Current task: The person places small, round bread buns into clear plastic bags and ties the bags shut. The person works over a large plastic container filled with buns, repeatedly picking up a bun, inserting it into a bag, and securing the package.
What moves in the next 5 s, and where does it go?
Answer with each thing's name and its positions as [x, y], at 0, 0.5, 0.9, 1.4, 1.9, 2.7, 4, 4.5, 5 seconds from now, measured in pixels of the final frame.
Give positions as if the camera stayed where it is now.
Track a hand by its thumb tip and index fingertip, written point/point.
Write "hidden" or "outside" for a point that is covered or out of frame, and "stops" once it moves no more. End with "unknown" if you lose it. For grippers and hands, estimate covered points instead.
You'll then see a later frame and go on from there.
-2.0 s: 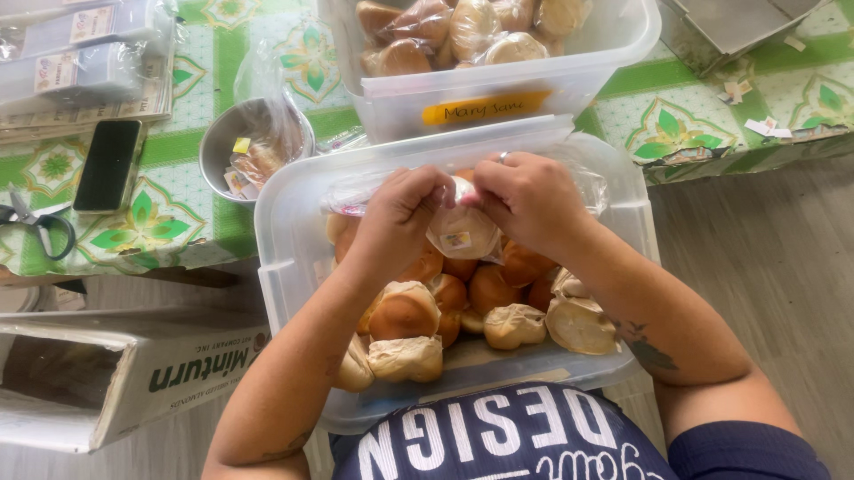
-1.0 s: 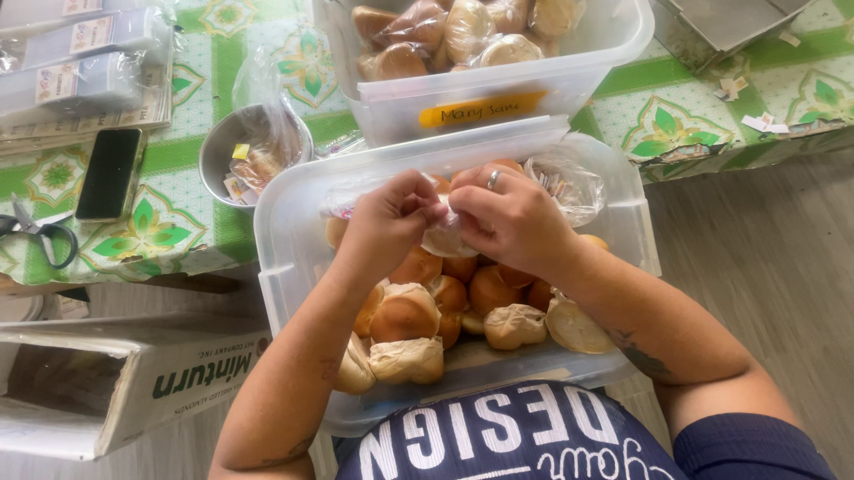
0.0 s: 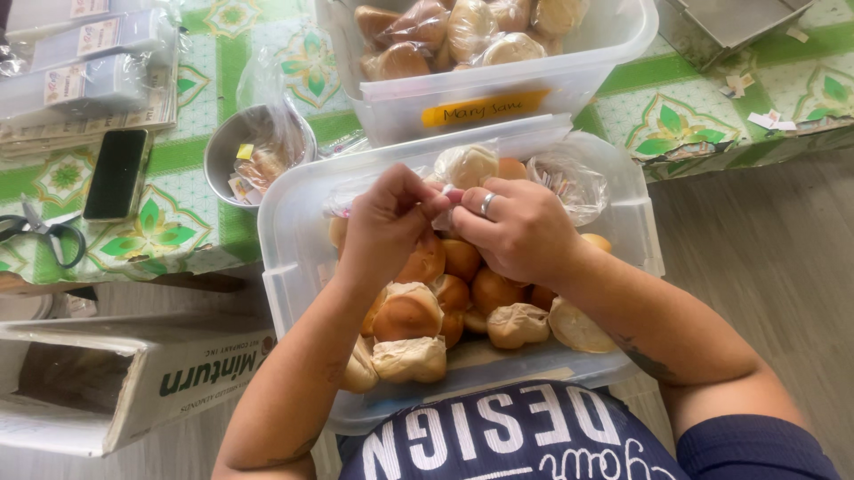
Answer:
bread bun in a clear bag: [466, 171] [459, 237] [456, 245] [457, 235] [461, 216] hidden outside stops
stack of clear plastic bags: [347, 204] [347, 204] [347, 204] [347, 204] [347, 204] [347, 204] [402, 218] [399, 186] [388, 222]
left hand: [442, 197]/[428, 203] [455, 214]/[445, 210] [447, 211]/[450, 205] [445, 201]/[449, 189] [441, 203]/[451, 196] [339, 167]/[310, 127] [386, 217]/[387, 208] [401, 212]/[406, 184] [374, 217]/[377, 201]
right hand: [464, 226]/[456, 214] [458, 201]/[454, 191] [456, 193]/[465, 185] [462, 205]/[463, 198] [454, 194]/[462, 193] [509, 48]/[514, 47] [426, 232]/[414, 212] [424, 213]/[421, 203] [439, 208]/[429, 203]

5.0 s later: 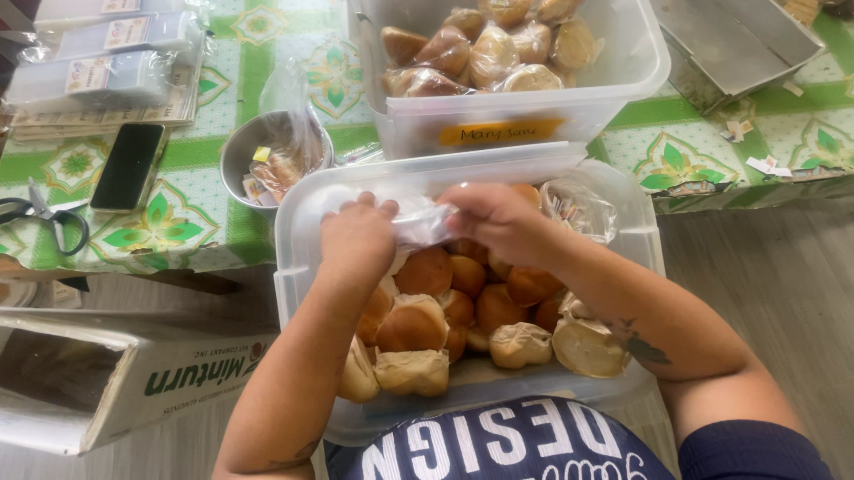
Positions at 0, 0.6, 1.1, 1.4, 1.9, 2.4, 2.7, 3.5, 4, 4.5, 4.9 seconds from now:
stack of clear plastic bags: [416, 221] [470, 171] [450, 166] [429, 204] [372, 287] hidden hidden hidden hidden hidden hidden
clear plastic bag: hidden hidden hidden hidden hidden [442, 250] [455, 253] [458, 259] [446, 236] [462, 247] [460, 261]
left hand: [387, 224]/[390, 209] [379, 181]/[396, 144] [387, 178]/[360, 126] [339, 164]/[285, 128] [375, 171]/[370, 154] [460, 218]/[449, 188] [455, 224]/[451, 205] [459, 234]/[447, 225] [446, 214]/[443, 220] [445, 224]/[448, 214] [456, 230]/[452, 217]
right hand: [453, 218]/[444, 213] [511, 143]/[505, 124] [501, 157]/[502, 149] [497, 172]/[489, 146] [380, 284]/[357, 270] [467, 226]/[471, 209] [468, 234]/[479, 226] [463, 241]/[485, 240] [472, 218]/[468, 200] [467, 225]/[473, 220] [469, 242]/[472, 225]

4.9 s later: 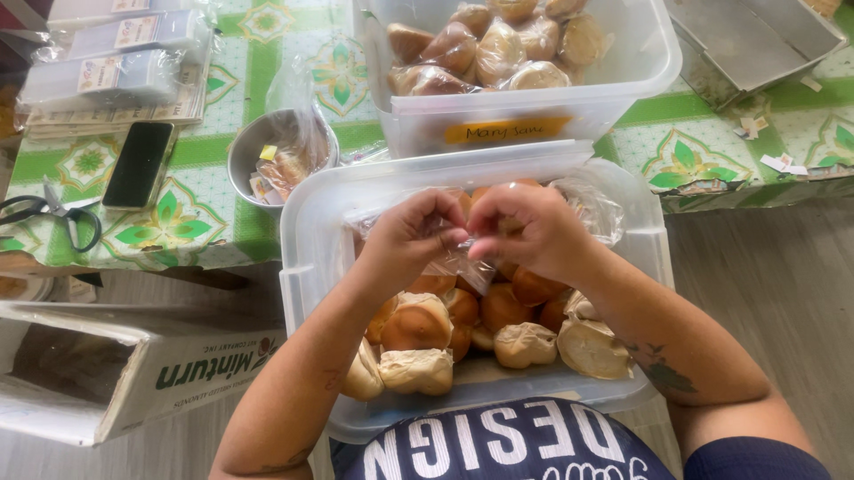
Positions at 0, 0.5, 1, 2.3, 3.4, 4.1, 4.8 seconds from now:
clear plastic bag: [464, 264] [454, 270] [372, 190] [436, 265] [451, 298] [453, 237] [451, 239]
round bread bun: [416, 371] [416, 371] [416, 371] [522, 148] [452, 311] [456, 248] [449, 249]
clear bag of paper labels: [590, 211] [590, 211] [590, 211] [590, 211] [590, 211] [559, 214] [571, 212]
left hand: [462, 232]/[457, 219] [441, 239]/[443, 253] [348, 166]/[359, 171] [453, 229]/[453, 226] [469, 241]/[469, 235] [444, 219]/[442, 218] [453, 218]/[446, 216]
right hand: [474, 244]/[477, 227] [539, 247]/[520, 259] [442, 334]/[414, 296] [561, 177]/[561, 101] [502, 304]/[468, 276] [568, 224]/[566, 218] [589, 194]/[587, 195]

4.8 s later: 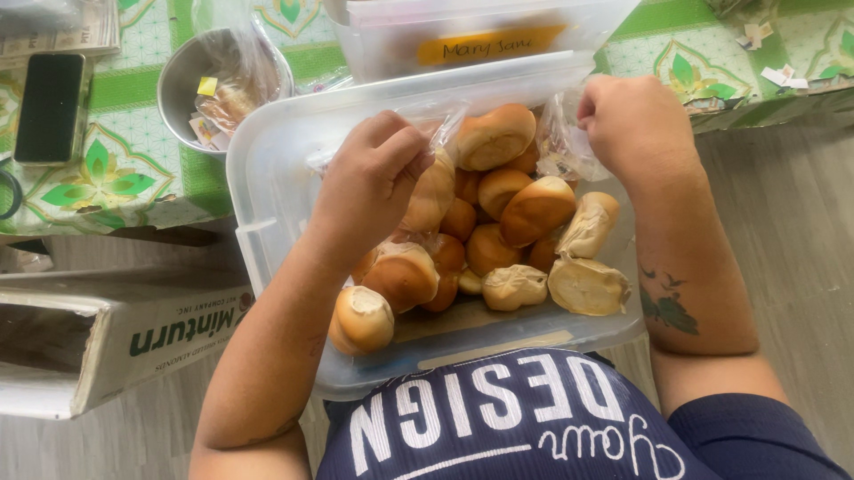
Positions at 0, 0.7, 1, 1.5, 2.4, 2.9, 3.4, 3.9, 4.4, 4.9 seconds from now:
clear plastic bag: [430, 180] [471, 185] [447, 209] [466, 194] [431, 279] [452, 148] [477, 212] [473, 207] [455, 176] [470, 132]
round bread bun: [427, 195] [461, 203] [445, 218] [473, 211] [431, 296] [452, 148] [473, 223] [472, 216] [468, 197] [463, 177]
small paper label: hidden [507, 85] [498, 151] [485, 244] hidden hidden hidden hidden hidden hidden
clear bag of paper labels: [567, 140] [608, 136] stops
left hand: [431, 154]/[422, 152] [465, 186]/[459, 179] [454, 182]/[456, 172] [443, 178]/[418, 166] [447, 215]/[410, 209] [464, 158]/[439, 164] [469, 188]/[476, 175] [459, 173]/[468, 152] [438, 168]/[451, 139] [461, 173]/[469, 171]
right hand: [589, 118]/[586, 119] [552, 125]/[533, 101] [469, 207]/[465, 189] [481, 230]/[506, 216] [455, 206]/[453, 215] [451, 203]/[445, 184] [491, 143]/[487, 142] [471, 149]/[474, 136] [462, 169]/[464, 155] [459, 161]/[474, 140]

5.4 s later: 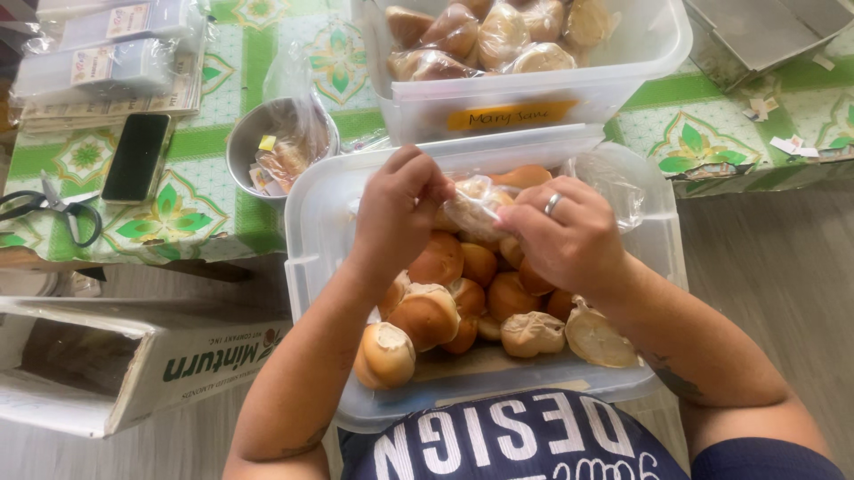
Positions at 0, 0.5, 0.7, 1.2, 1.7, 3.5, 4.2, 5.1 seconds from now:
clear plastic bag: [474, 207] [468, 209] [496, 281] [490, 244] [474, 238] [406, 42] hidden hidden
round bread bun: [474, 207] [468, 201] [496, 279] [490, 244] [474, 238] [403, 38] hidden hidden
left hand: [449, 190]/[438, 194] [463, 205]/[457, 210] [477, 221]/[480, 216] [475, 228]/[486, 209] [469, 207]/[472, 192] [283, 148]/[304, 113] [281, 154]/[310, 115] [316, 147]/[344, 119]
right hand: [506, 219]/[506, 219] [474, 253]/[467, 236] [485, 234]/[485, 222] [492, 198]/[490, 191] [479, 213]/[480, 204] [429, 80]/[430, 81] [380, 277]/[363, 274] [381, 280]/[376, 275]

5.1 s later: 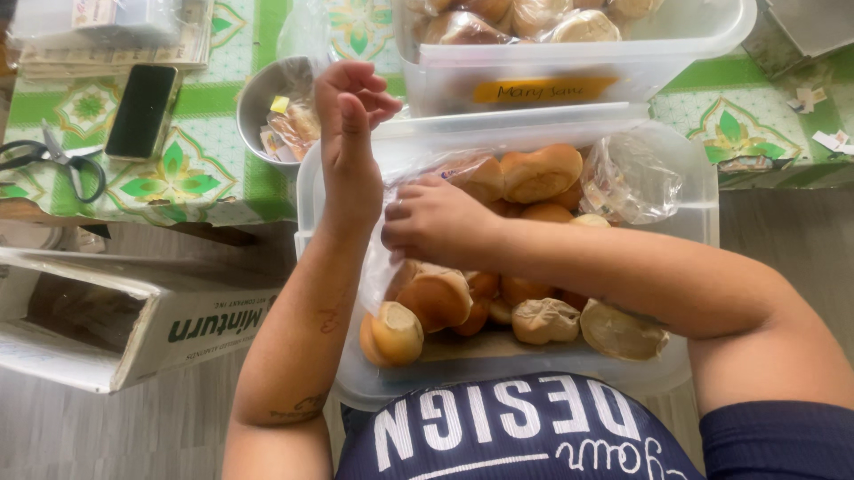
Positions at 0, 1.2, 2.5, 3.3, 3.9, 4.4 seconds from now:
clear plastic bag: [383, 253] [485, 226] [510, 178] [540, 227] [480, 175] [479, 174]
left hand: [345, 103]/[374, 77] [496, 167]/[502, 151] [520, 156]/[522, 148] [508, 224]/[503, 228] [484, 137]/[475, 160] [498, 135]/[482, 151]
right hand: [400, 253]/[395, 248] [484, 258]/[486, 194] [535, 178]/[537, 173] [626, 200]/[606, 233] [482, 226]/[478, 191] [451, 329]/[427, 263]

